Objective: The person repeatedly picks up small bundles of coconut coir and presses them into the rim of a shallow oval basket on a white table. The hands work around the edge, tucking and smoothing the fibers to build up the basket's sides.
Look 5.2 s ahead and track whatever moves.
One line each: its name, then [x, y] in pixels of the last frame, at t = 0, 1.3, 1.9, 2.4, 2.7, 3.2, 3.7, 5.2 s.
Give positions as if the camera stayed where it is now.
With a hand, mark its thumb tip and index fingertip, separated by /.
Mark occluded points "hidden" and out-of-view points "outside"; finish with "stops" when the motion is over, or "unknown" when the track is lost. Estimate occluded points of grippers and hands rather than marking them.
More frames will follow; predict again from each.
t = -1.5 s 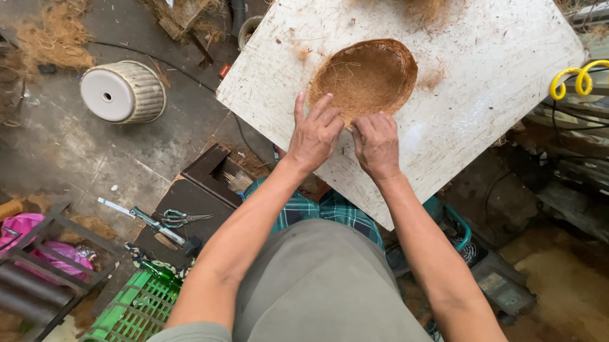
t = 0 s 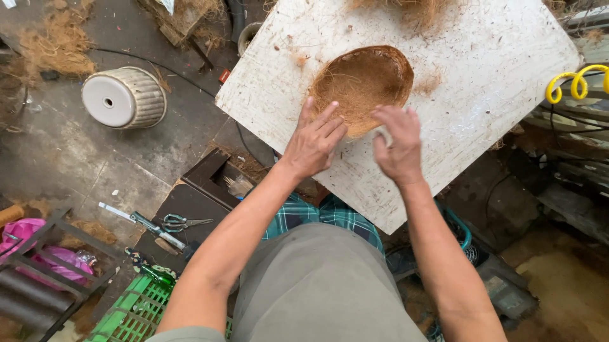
oval coir basket: [363, 89] [362, 90] [355, 96] [366, 126] [360, 121] [354, 120] [359, 113] [356, 118]
left hand: [337, 137]/[345, 129] [334, 140]/[332, 135] [286, 107]/[294, 104] [316, 83]/[326, 77] [339, 57]/[348, 60] [327, 110]/[312, 88] [316, 99]/[315, 86] outside
right hand: [380, 129]/[370, 115] [390, 116]/[390, 113] [401, 102]/[406, 77] [375, 170]/[399, 158] [344, 168]/[377, 163] [399, 157]/[403, 151] [330, 123]/[331, 95] outside

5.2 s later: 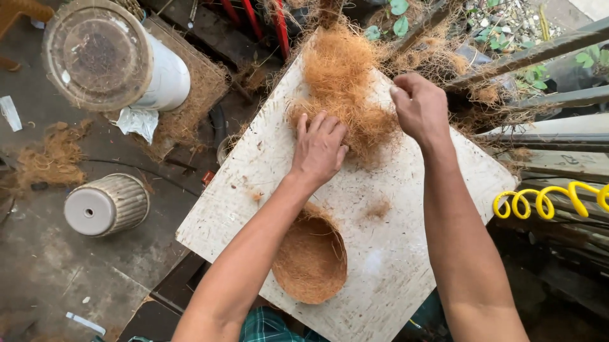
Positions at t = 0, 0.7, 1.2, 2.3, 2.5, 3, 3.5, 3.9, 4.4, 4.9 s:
small tuft of coir: hidden hidden hidden [370, 92] [425, 99] [354, 261] [293, 303] [277, 318] [267, 325] [267, 328]
left hand: [345, 149]/[345, 133] [363, 142]/[361, 140] [352, 153]/[352, 152] [356, 101]/[353, 102] [339, 103]/[339, 82] [350, 275]/[354, 252] [284, 313]/[279, 287] [270, 323]/[265, 303] [258, 325]/[254, 305] [257, 331]/[252, 309]
right hand: [390, 90]/[391, 82] [385, 142]/[385, 137] [353, 102]/[355, 98] [381, 94]/[377, 89] [439, 102]/[427, 94] [361, 266]/[358, 234] [301, 303]/[304, 299] [285, 315]/[287, 310] [272, 329]/[276, 318] [274, 329]/[278, 319]

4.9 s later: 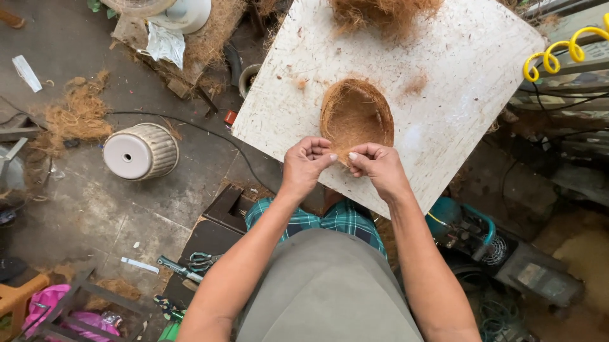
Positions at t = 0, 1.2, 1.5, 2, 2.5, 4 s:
small tuft of coir: [343, 156] [325, 136] [330, 146] hidden hidden hidden
left hand: [336, 156]/[328, 142] [327, 133]/[315, 149] [326, 140]/[318, 151] [333, 136]/[320, 153] [324, 146]/[318, 154] [252, 106]/[262, 107]
right hand: [349, 156]/[349, 152] [329, 151]/[324, 138] [332, 159]/[333, 146] [333, 159]/[332, 154] [371, 154]/[366, 141] [310, 148]/[318, 126]

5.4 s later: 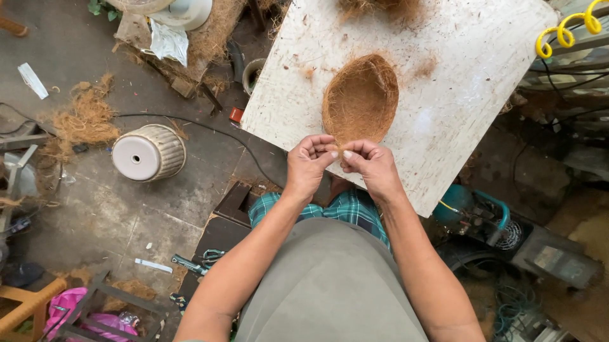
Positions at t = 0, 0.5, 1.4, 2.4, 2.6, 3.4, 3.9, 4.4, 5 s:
small tuft of coir: hidden hidden hidden hidden hidden outside outside [464, 15] [382, 120]
left hand: [339, 154]/[331, 136] [322, 131]/[329, 116] [328, 135]/[335, 135] [324, 136]/[342, 127] [328, 132]/[347, 106] outside outside [470, 8]/outside [376, 120]/[369, 101]
right hand: [343, 153]/[344, 147] [356, 137]/[353, 133] [340, 148]/[334, 140] [368, 138]/[363, 123] [407, 95]/[407, 82] outside outside [470, 21]/[465, 17] [388, 121]/[387, 117]

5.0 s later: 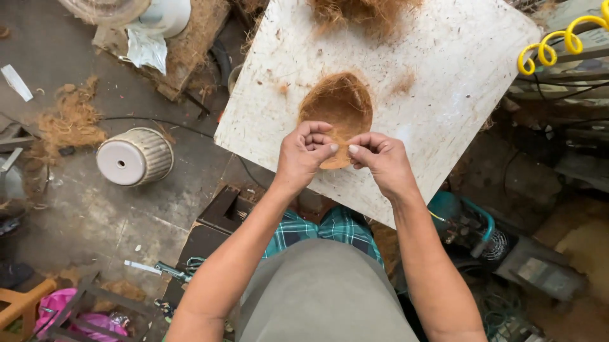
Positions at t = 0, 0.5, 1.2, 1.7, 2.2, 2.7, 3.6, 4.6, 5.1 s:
oval coir basket: [336, 117] [336, 117] [334, 117] [335, 119] [334, 120] [331, 125] [335, 115] [335, 103] [335, 103]
small tuft of coir: [343, 147] [331, 158] [322, 162] [322, 166] [320, 167] hidden hidden hidden hidden
left hand: [335, 147]/[329, 126] [320, 159]/[316, 137] [313, 169]/[316, 163] [312, 166]/[312, 167] [315, 166]/[312, 169] [307, 180]/[318, 160] [290, 138]/[294, 101] outside outside
right hand: [349, 148]/[349, 143] [340, 158]/[340, 153] [325, 169]/[324, 168] [325, 173]/[324, 171] [324, 172]/[322, 168] [384, 139]/[391, 126] [359, 127]/[380, 104] outside outside

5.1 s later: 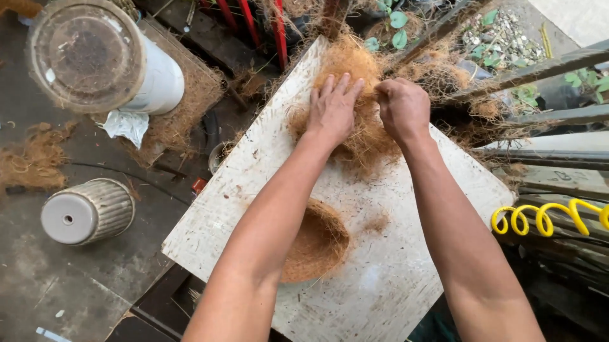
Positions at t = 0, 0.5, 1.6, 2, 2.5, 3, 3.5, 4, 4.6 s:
small tuft of coir: [374, 92] [484, 150] [279, 321] [276, 301] [242, 293] [249, 293] [252, 293] [248, 292] hidden
left hand: [348, 112]/[360, 82] [358, 116]/[365, 89] [212, 320]/[214, 308] [192, 260]/[197, 248] [214, 306]/[235, 298] [229, 292]/[231, 293] [231, 295]/[235, 292] [238, 293]/[243, 292] [232, 298]/[237, 295]
right hand: [378, 95]/[374, 94] [486, 158]/[486, 142] [294, 331]/[298, 314] [278, 308]/[275, 298] [250, 296]/[245, 290] [260, 298]/[256, 294] [268, 298]/[262, 296] [258, 298]/[254, 296] [243, 314]/[249, 308]

